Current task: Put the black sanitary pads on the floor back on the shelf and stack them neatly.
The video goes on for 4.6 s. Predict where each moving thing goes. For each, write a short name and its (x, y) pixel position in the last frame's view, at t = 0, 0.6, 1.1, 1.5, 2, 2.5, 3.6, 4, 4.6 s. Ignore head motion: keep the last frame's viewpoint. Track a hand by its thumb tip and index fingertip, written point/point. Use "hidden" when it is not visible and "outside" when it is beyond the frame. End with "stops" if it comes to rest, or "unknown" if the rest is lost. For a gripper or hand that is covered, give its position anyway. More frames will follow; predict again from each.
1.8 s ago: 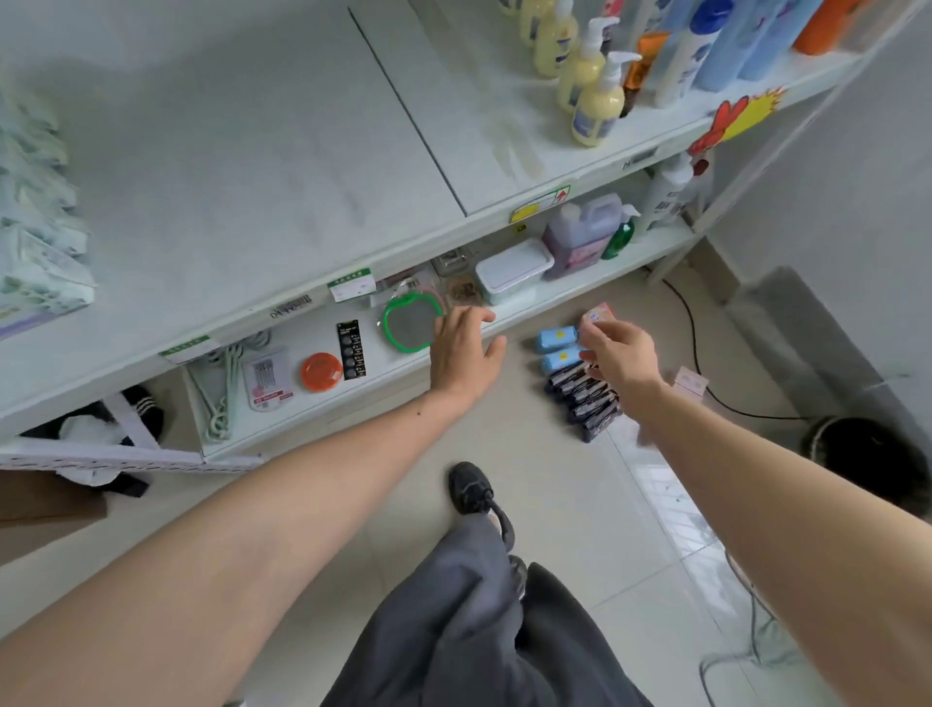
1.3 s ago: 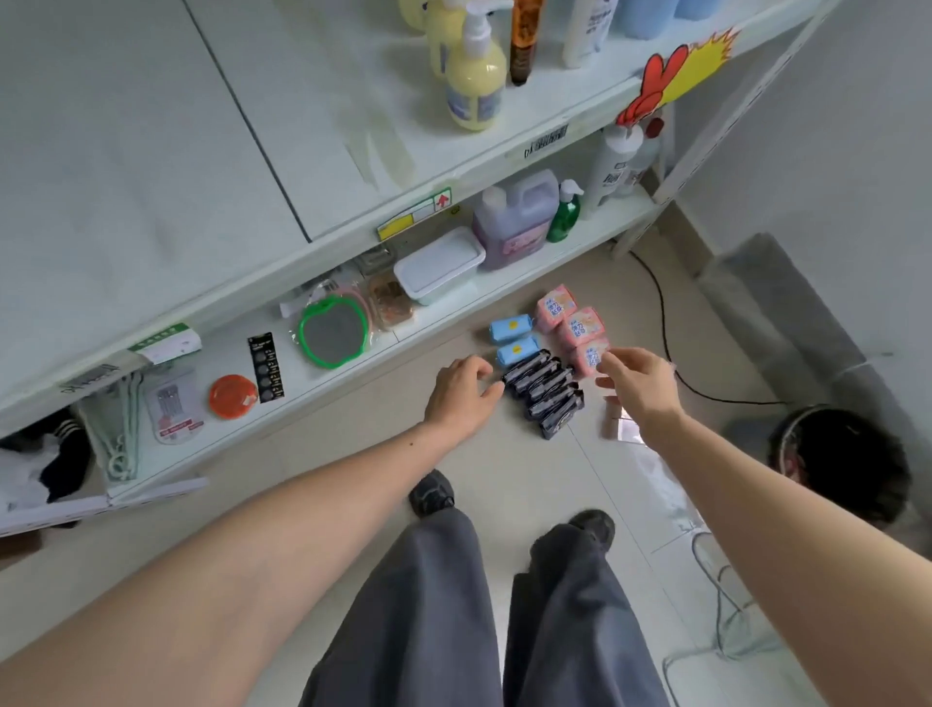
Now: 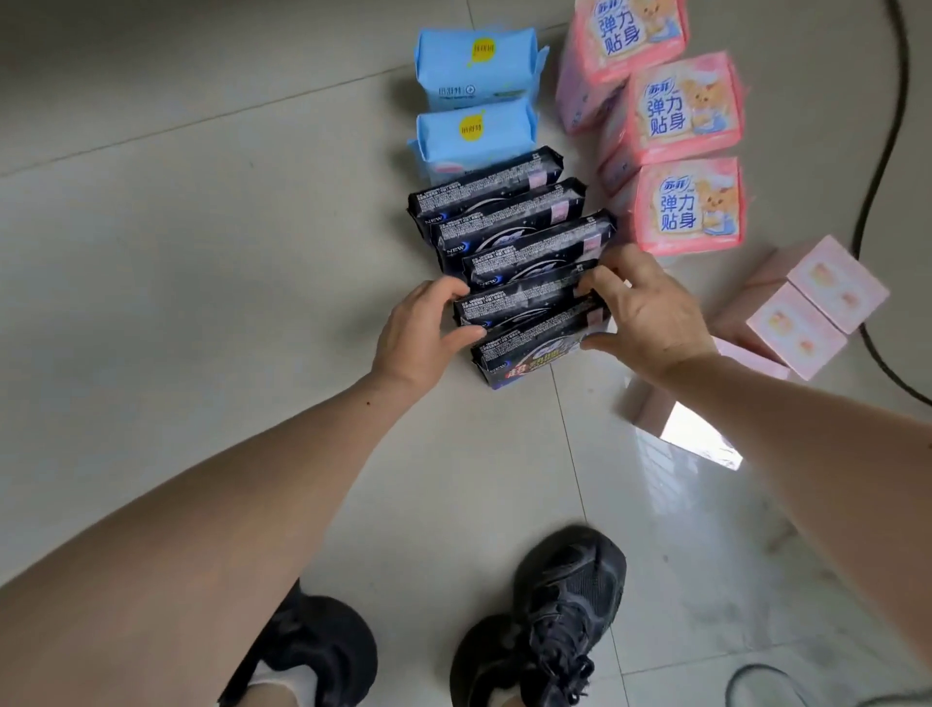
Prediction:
black sanitary pad pack: (540, 344) (552, 372) hidden hidden hidden hidden hidden hidden hidden
black sanitary pad pack: (524, 299) (508, 327) hidden hidden hidden hidden hidden hidden hidden
left hand: (478, 334)/(465, 296) (448, 341)/(445, 329) unknown
right hand: (588, 348)/(589, 288) (610, 378)/(639, 358) unknown

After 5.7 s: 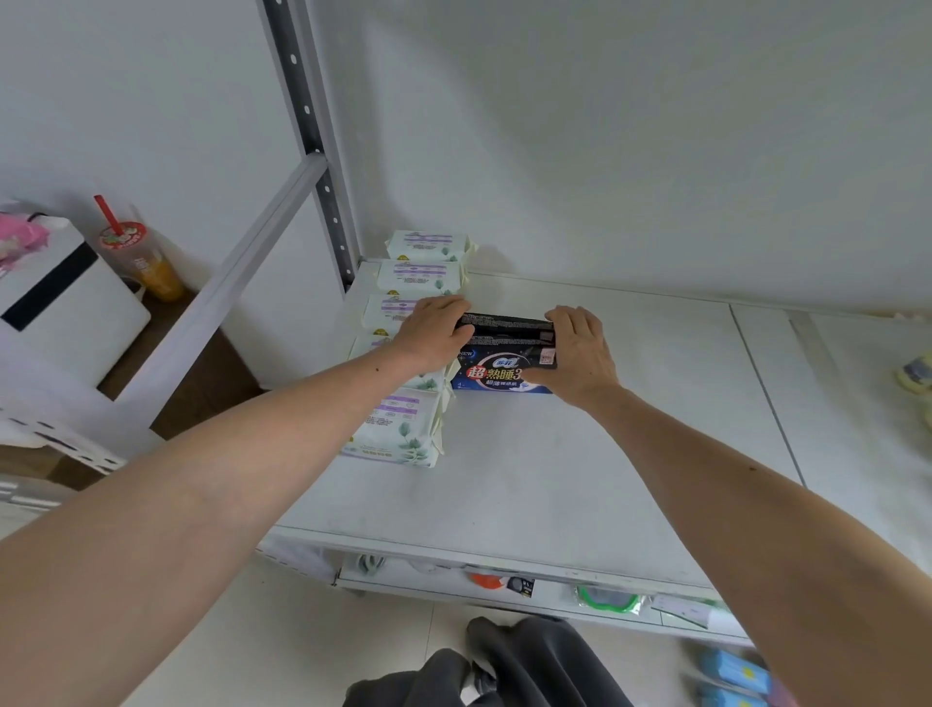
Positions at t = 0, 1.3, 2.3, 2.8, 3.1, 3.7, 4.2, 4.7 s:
left hand: (465, 325)/(464, 309) outside outside outside outside outside outside outside
right hand: (525, 371)/(551, 315) outside outside outside outside outside outside outside

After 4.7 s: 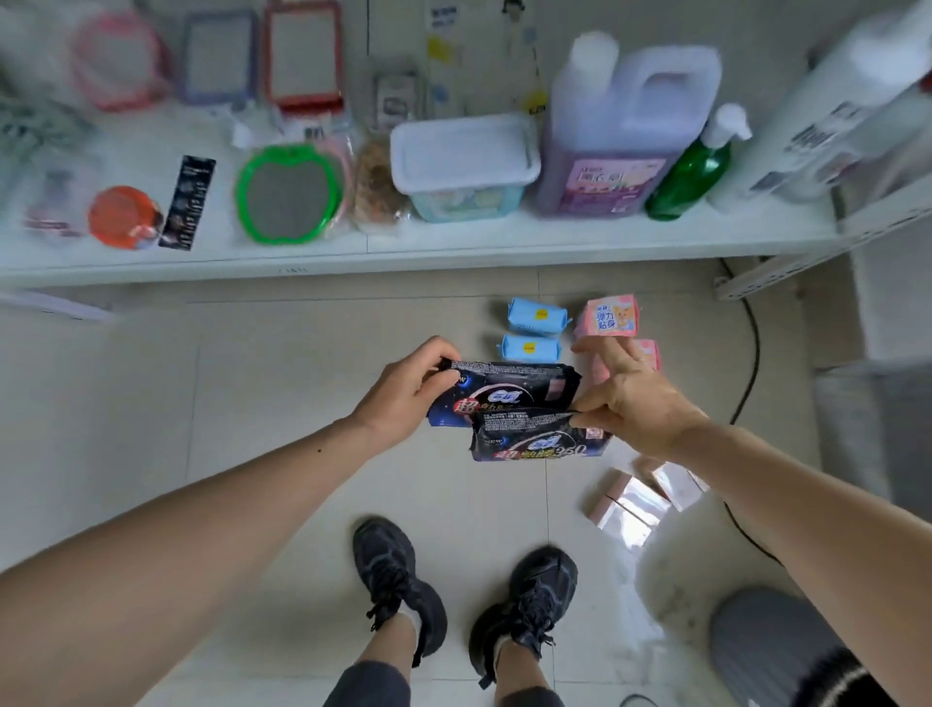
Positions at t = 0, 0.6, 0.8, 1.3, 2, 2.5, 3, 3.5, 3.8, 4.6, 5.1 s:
black sanitary pad pack: (537, 436) (405, 372) (187, 299) hidden outside outside outside outside outside outside outside
black sanitary pad pack: (502, 391) (235, 195) hidden hidden hidden outside outside outside outside outside outside
left hand: (455, 373)/(457, 370) outside unknown
right hand: (571, 424)/(569, 426) (485, 314)/(460, 338) unknown

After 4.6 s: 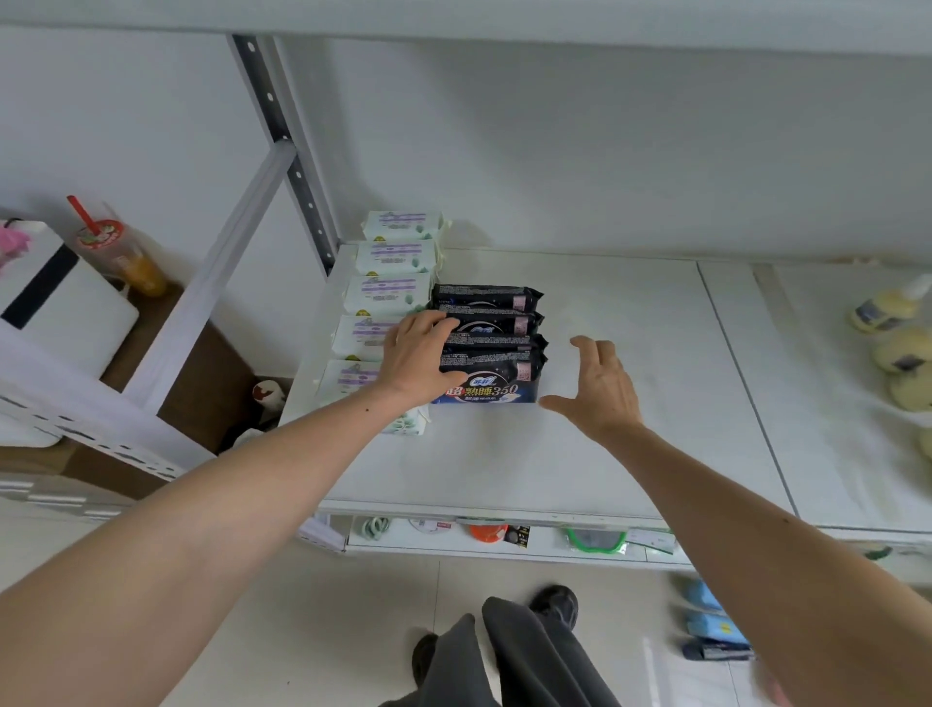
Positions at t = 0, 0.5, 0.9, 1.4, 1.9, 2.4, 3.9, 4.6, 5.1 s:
black sanitary pad pack: (717, 650) (717, 650) (717, 650) (717, 650) (717, 650) (717, 650) (814, 686) (895, 643) (777, 551)
left hand: (465, 372)/(454, 318) (574, 406)/(579, 366) (850, 596)/(856, 554) (928, 659)/outside (880, 694)/(874, 670) (765, 703)/(750, 676) outside/(784, 678) (858, 705)/(809, 632) (727, 645)/(683, 577)
right hand: (545, 399)/(574, 342) (648, 457)/(676, 411) (921, 647)/outside outside outside (830, 704)/(830, 675) (857, 688)/(853, 678) outside (872, 584)/(876, 569)

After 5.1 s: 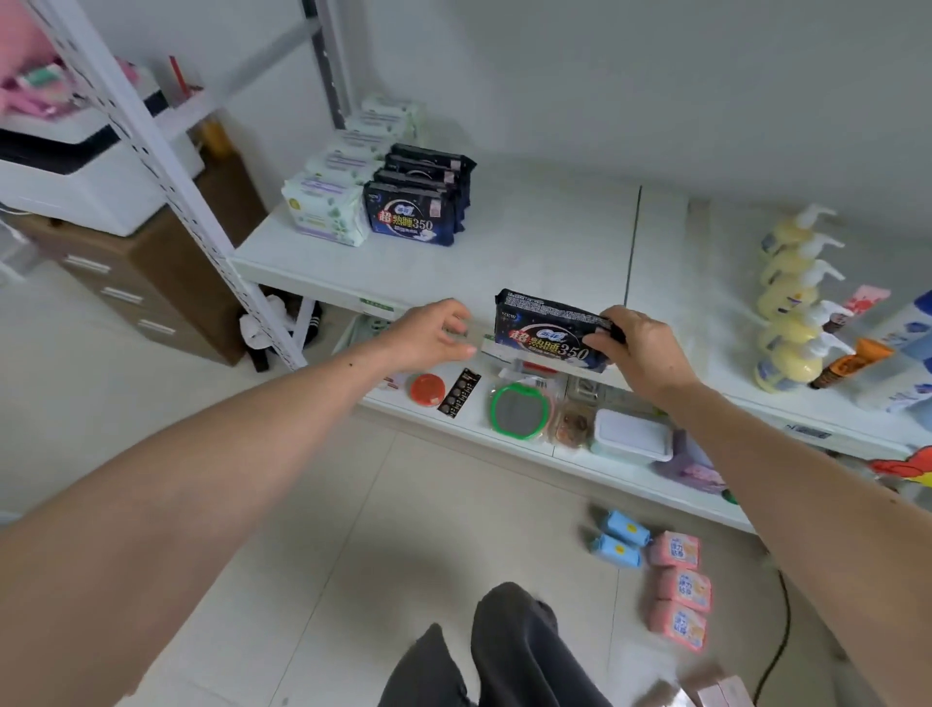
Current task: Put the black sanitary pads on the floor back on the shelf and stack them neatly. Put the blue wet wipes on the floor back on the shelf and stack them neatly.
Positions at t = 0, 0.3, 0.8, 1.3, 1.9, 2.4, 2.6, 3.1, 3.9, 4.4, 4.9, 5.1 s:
black sanitary pad pack: (553, 331) (496, 272) (437, 240) (411, 242) (413, 240) (414, 242) (416, 242) (398, 230) stops
left hand: (476, 351)/(471, 319) (418, 288)/(413, 262) (375, 221)/(369, 200) (361, 217)/(365, 186) (373, 214)/(377, 180) (374, 212)/(376, 178) (382, 212)/(386, 176) (464, 260)/(474, 224) (531, 451)/(539, 415) (524, 561)/(526, 529) (607, 586)/(599, 562) (604, 572)/(597, 551)
right hand: (589, 335)/(603, 335) (525, 266)/(538, 267) (457, 220)/(467, 224) (425, 227)/(436, 220) (430, 231)/(443, 213) (427, 238)/(451, 214) (440, 244)/(466, 222) (533, 308)/(559, 291) (656, 489)/(673, 476) (663, 570)/(677, 559) (687, 578)/(692, 565) (658, 568)/(665, 558)

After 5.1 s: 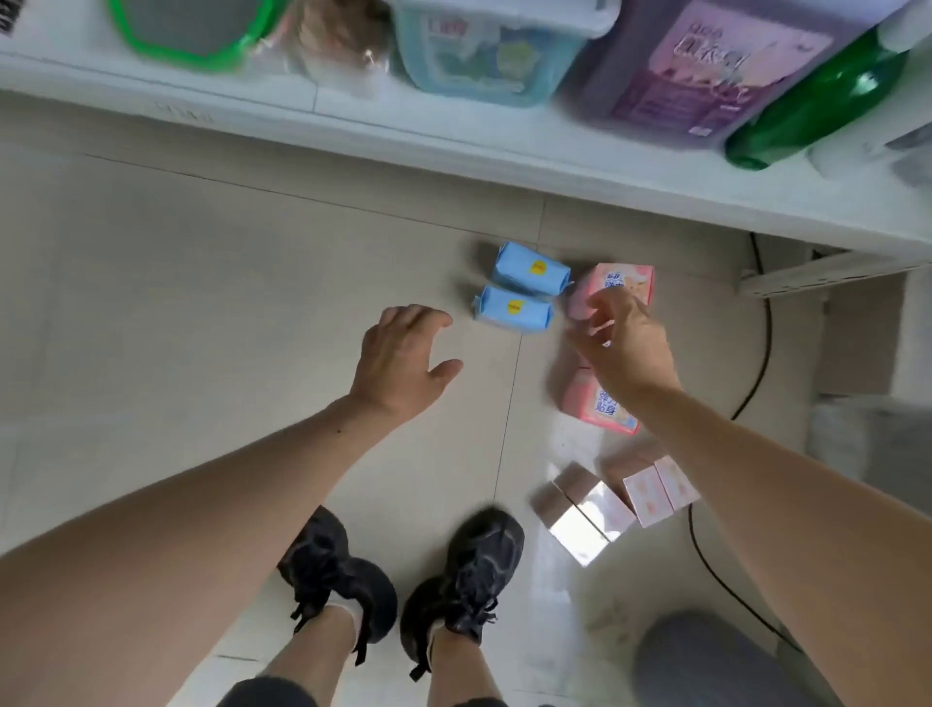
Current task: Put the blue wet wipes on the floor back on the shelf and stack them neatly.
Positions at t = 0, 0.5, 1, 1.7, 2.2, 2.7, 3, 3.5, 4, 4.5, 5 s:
blue wet wipes pack: (513, 308) (519, 309) (503, 327) (456, 317) hidden hidden hidden hidden hidden hidden hidden
blue wet wipes pack: (532, 270) (535, 261) (529, 266) (549, 241) outside hidden hidden hidden hidden hidden hidden
left hand: (456, 361)/(446, 321) (500, 333)/(496, 283) (483, 336)/(483, 305) (408, 336)/(420, 242) unknown
right hand: (570, 335)/(587, 314) (541, 291)/(552, 263) (535, 292)/(543, 261) (568, 238)/(577, 213) unknown

